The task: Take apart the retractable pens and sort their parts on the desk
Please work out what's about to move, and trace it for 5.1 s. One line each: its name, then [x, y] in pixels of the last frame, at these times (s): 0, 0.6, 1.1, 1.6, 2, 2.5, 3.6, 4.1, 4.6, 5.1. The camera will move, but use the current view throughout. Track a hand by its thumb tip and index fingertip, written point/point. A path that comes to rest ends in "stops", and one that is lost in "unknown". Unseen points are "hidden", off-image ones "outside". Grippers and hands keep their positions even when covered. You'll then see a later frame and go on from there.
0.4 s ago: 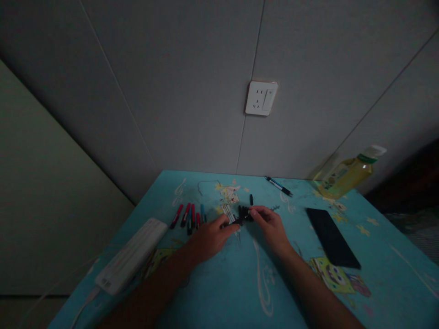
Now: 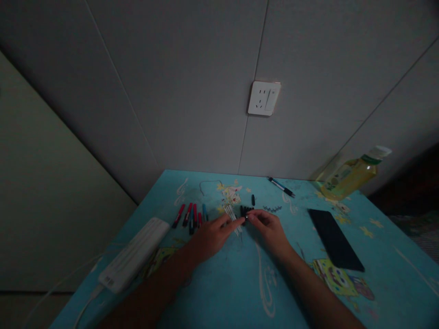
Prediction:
blue retractable pen with black grip: [237, 221] [234, 223] [234, 224] [235, 222] [236, 225] [235, 220] [231, 215] stops
left hand: [231, 230]/[241, 220] [230, 226]/[235, 221] [230, 226]/[234, 223] [230, 226]/[236, 221] [229, 226]/[236, 220] [229, 225]/[234, 216] [223, 216]/[224, 207] [220, 209]/[211, 193] [220, 211]/[216, 198] [221, 213]/[213, 199]
right hand: [250, 216]/[247, 215] [248, 221]/[248, 232] [246, 225]/[244, 228] [249, 222]/[248, 230] [248, 227]/[250, 240] [249, 223]/[244, 225] [250, 223]/[250, 235] [245, 231]/[246, 240] [243, 233]/[243, 240] [243, 233]/[242, 237]

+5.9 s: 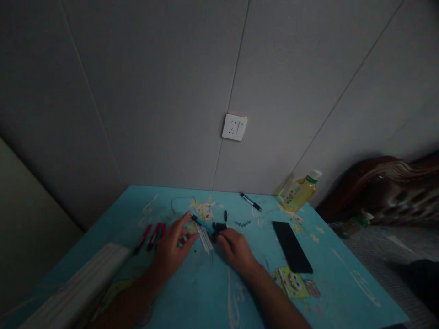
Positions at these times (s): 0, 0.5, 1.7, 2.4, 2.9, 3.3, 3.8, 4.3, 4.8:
blue retractable pen with black grip: [204, 226] [250, 202] stops
blue pen barrel: hidden [173, 232] hidden [189, 235] [191, 232] [193, 231] [191, 229] [192, 229] [189, 233]
white ink refill: hidden hidden hidden hidden [201, 242] [199, 245] [199, 253] stops
left hand: [195, 233]/[189, 213] [203, 245]/[199, 253] [179, 231]/[176, 233] [186, 239]/[188, 236] [187, 237]/[191, 234] [190, 234]/[194, 230] [185, 234]/[199, 219] [187, 234]/[198, 222] [190, 234]/[195, 228]
right hand: [222, 236]/[220, 239] [256, 208]/[260, 213] [206, 246]/[206, 244] [212, 250]/[211, 252] [210, 252]/[211, 253] [211, 253]/[211, 255] [212, 247]/[211, 249] [216, 244]/[213, 242] [215, 245]/[214, 245]

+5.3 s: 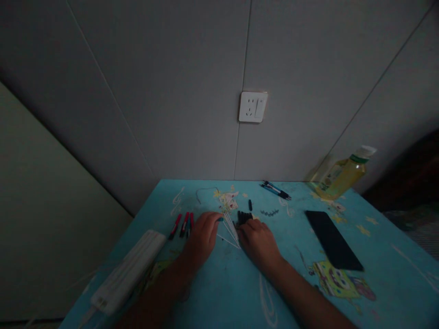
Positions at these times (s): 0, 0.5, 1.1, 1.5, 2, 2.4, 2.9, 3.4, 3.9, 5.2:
blue pen barrel: [219, 219] [210, 215] [221, 250] [223, 239] hidden hidden hidden hidden hidden hidden
white ink refill: [228, 241] [220, 240] [228, 232] [234, 226] [219, 232] [234, 237] [242, 228] [249, 222] [246, 231] [239, 237]
left hand: [216, 223]/[222, 216] [213, 218]/[216, 210] [228, 245]/[223, 253] [233, 236]/[235, 237] [224, 226]/[228, 239] [233, 242]/[232, 248] [232, 240]/[232, 245] [236, 251]/[230, 254] [235, 252]/[230, 253] [232, 240]/[234, 240]
right hand: [241, 232]/[241, 234] [232, 242]/[232, 243] [232, 241]/[230, 240] [244, 231]/[240, 237] [235, 241]/[226, 240] [235, 239]/[230, 237] [252, 221]/[248, 228] [250, 228]/[249, 229] [249, 236]/[246, 231] [242, 238]/[237, 234]

